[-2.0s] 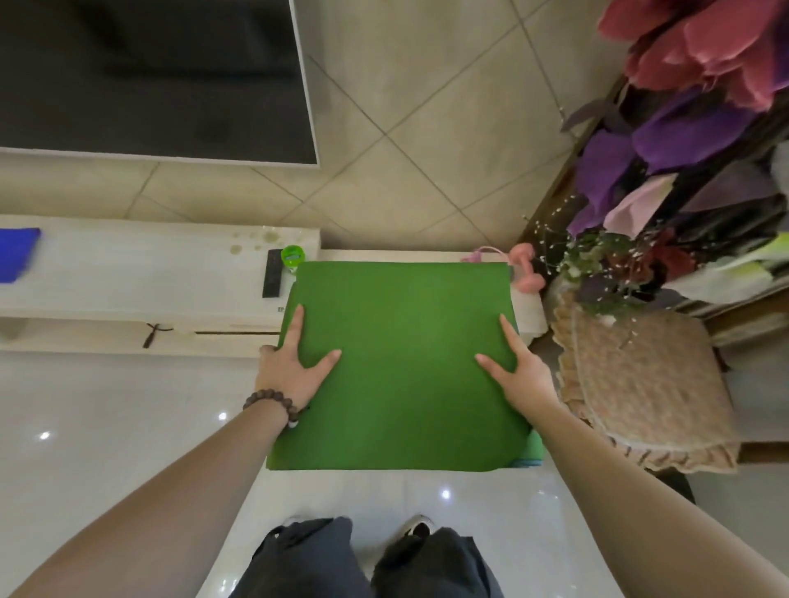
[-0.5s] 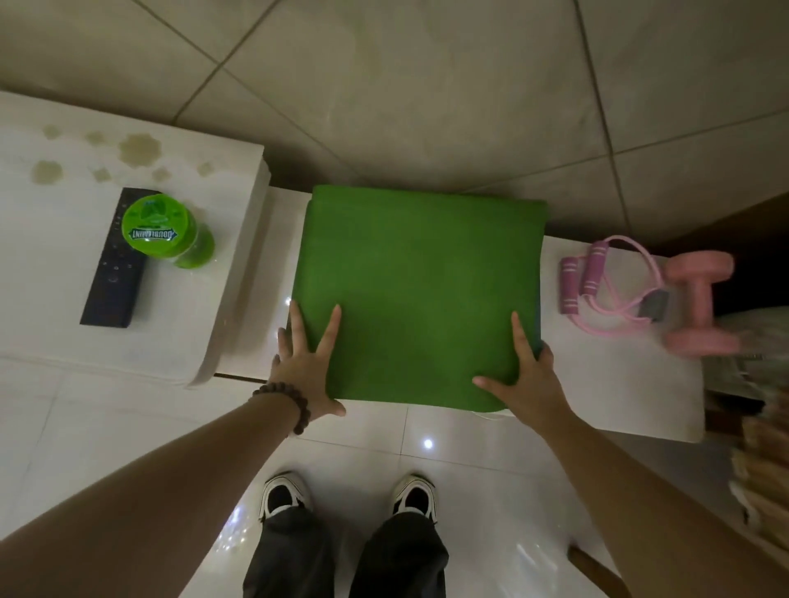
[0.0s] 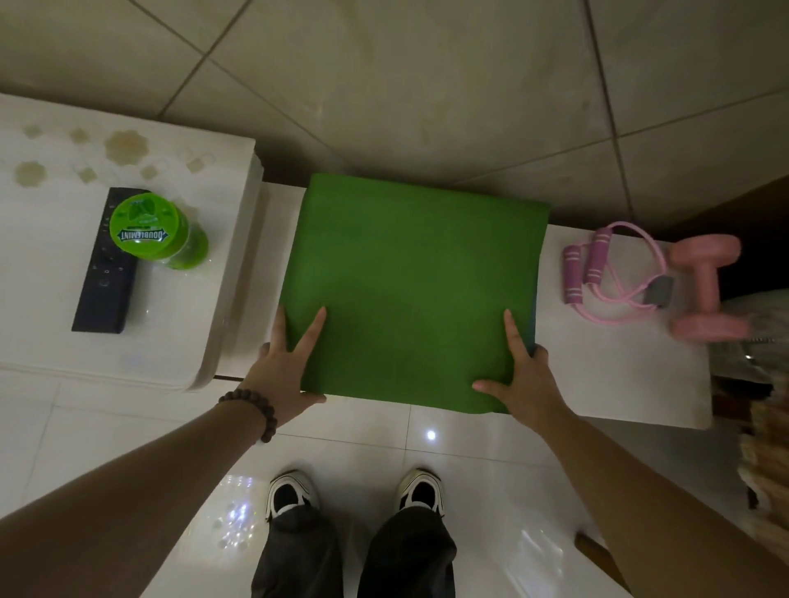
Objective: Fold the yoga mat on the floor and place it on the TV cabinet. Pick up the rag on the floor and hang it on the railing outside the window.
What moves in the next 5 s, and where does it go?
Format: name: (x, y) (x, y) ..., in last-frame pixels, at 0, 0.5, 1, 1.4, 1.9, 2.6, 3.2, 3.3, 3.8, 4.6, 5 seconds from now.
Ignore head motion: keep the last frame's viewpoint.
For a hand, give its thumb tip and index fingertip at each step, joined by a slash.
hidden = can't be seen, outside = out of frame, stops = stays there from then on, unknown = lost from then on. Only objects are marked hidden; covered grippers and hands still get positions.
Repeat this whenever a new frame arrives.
left hand: (328, 394)/(321, 307) (373, 396)/(330, 319) (398, 286)/(358, 198) (398, 285)/(364, 203) (380, 272)/(362, 212) (360, 338)/(329, 284) (356, 320)/(323, 263) (344, 318)/(311, 250) unknown
right hand: (470, 377)/(514, 305) (473, 344)/(505, 294) (379, 231)/(391, 188) (445, 242)/(461, 204) (470, 272)/(491, 233) (478, 354)/(503, 314) (491, 335)/(512, 292) (506, 327)/(534, 272) unknown

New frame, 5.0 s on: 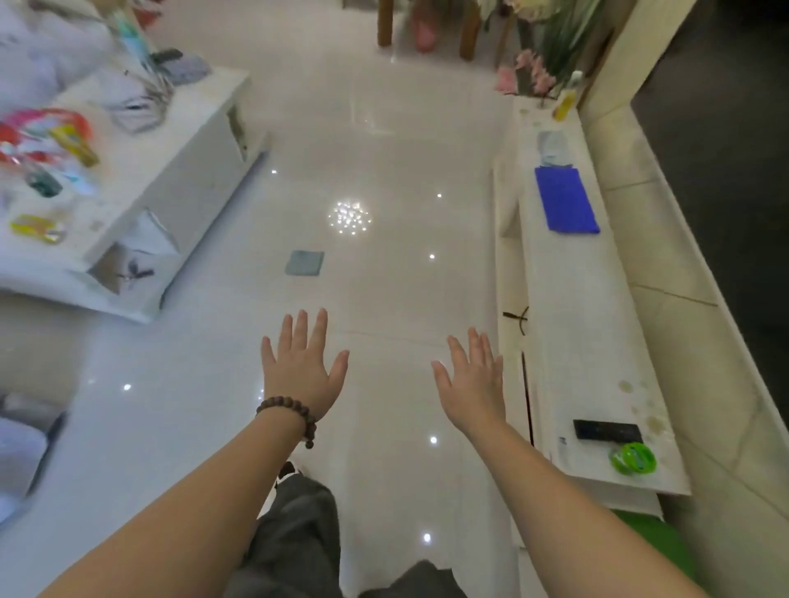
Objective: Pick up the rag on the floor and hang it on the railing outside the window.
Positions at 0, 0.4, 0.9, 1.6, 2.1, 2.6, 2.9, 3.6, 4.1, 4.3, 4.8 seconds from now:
grey-blue rag: (304, 263) (304, 263) (304, 263) (304, 263) (304, 263) (304, 263) (304, 263) (305, 231) (286, 117) (289, 67) (320, 39)
left hand: (342, 346)/(319, 306) (224, 276)/(204, 246) (218, 207)/(200, 189) (245, 142)/(234, 131) (238, 153)/(235, 146) (267, 215)/(264, 207) (278, 244)/(275, 235) (280, 225)/(278, 215) (271, 101)/(273, 94) (269, 52)/(273, 37) (303, 18)/(319, 4)
right hand: (438, 358)/(453, 332) (296, 268)/(313, 250) (278, 203)/(291, 193) (284, 147)/(292, 142) (269, 160)/(283, 160) (295, 223)/(307, 222) (304, 253)/(319, 248) (306, 233)/(305, 234) (293, 112)/(295, 114) (295, 60)/(298, 63) (329, 33)/(338, 34)

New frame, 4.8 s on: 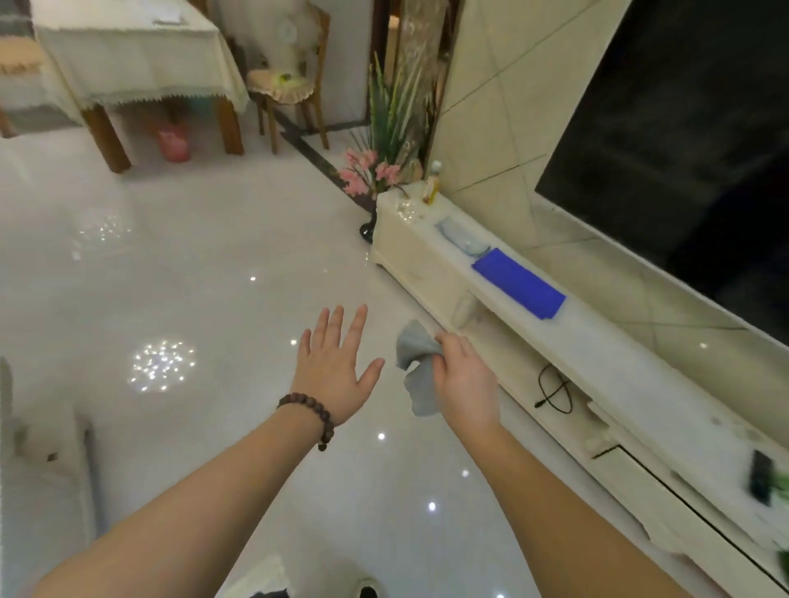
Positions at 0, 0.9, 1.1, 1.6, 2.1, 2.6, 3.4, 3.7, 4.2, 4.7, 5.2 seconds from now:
grey-blue rag: (419, 364) outside hidden hidden hidden hidden hidden hidden hidden hidden hidden
left hand: (381, 355)/(359, 304) outside outside unknown
right hand: (438, 352)/(435, 338) outside unknown

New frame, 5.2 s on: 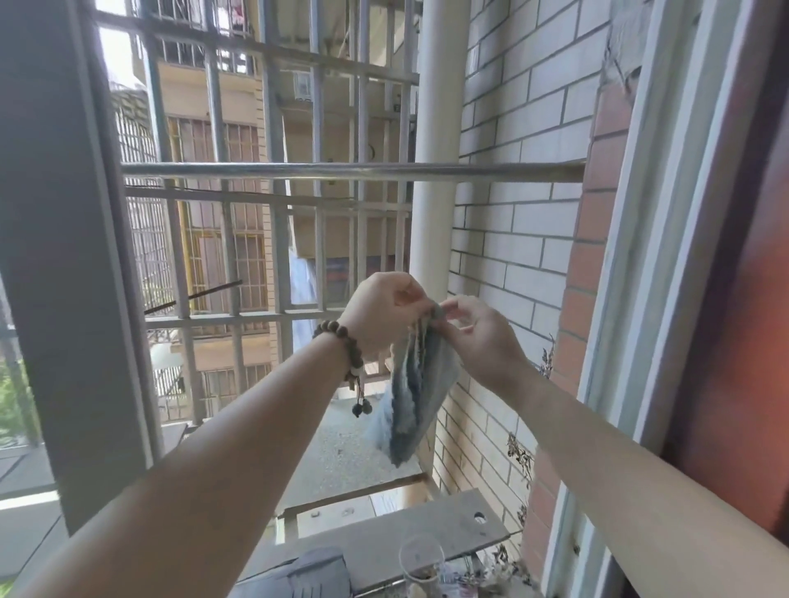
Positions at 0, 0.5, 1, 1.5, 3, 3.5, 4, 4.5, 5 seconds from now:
grey-blue rag: (415, 382) (460, 387) (415, 392) (429, 368) (423, 203) (423, 222) (432, 220) (421, 219) (413, 217)
left hand: (432, 303)/(427, 307) (430, 334)/(428, 336) (436, 297)/(440, 306) (394, 272)/(399, 279) (360, 136)/(369, 130) (368, 145)/(357, 148) (354, 155)/(358, 158) (323, 148)/(328, 155) (346, 153)/(346, 160)
right hand: (426, 313)/(430, 317) (446, 283)/(450, 292) (442, 290)/(425, 302) (472, 293)/(464, 289) (496, 124)/(491, 124) (470, 150)/(485, 147) (486, 158)/(490, 159) (501, 132)/(498, 141) (483, 154)/(487, 160)

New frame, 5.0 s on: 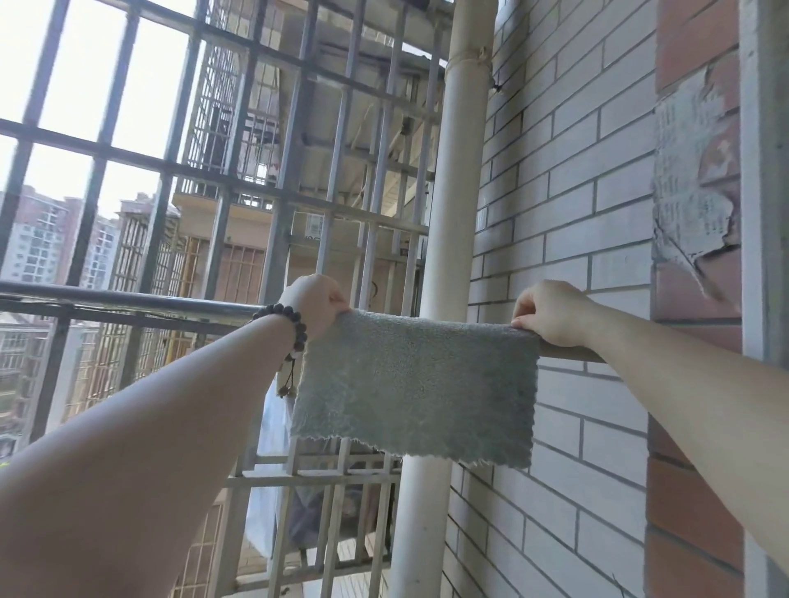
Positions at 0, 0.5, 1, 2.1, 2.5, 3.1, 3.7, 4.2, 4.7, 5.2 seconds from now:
left hand: (344, 301)/(344, 309) (349, 306)/(348, 308) (359, 307)/(357, 308) (322, 305)/(325, 304) (322, 397)/(321, 415) (317, 403)/(320, 410) (371, 413)/(368, 423) (326, 408)/(327, 413) (331, 548)/(322, 513) outside
right hand: (509, 319)/(515, 326) (496, 324)/(498, 330) (497, 327)/(503, 331) (507, 303)/(508, 312) (489, 418)/(507, 426) (476, 432)/(477, 448) (442, 432)/(441, 437) (493, 432)/(492, 439) (473, 546)/(474, 587) outside

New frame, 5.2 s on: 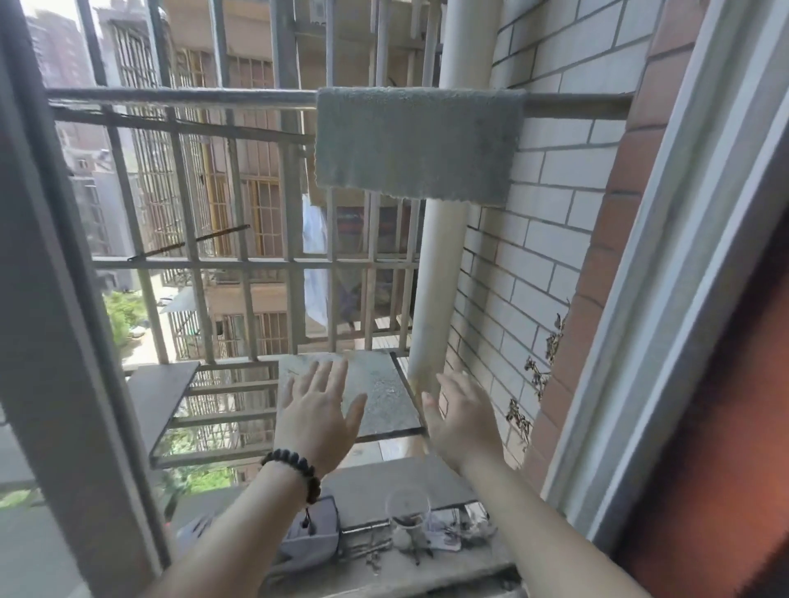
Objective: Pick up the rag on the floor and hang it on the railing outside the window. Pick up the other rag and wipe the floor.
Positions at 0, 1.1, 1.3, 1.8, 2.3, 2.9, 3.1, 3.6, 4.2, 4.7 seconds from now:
left hand: (363, 388)/(342, 351) outside unknown
right hand: (426, 389)/(438, 369) outside unknown

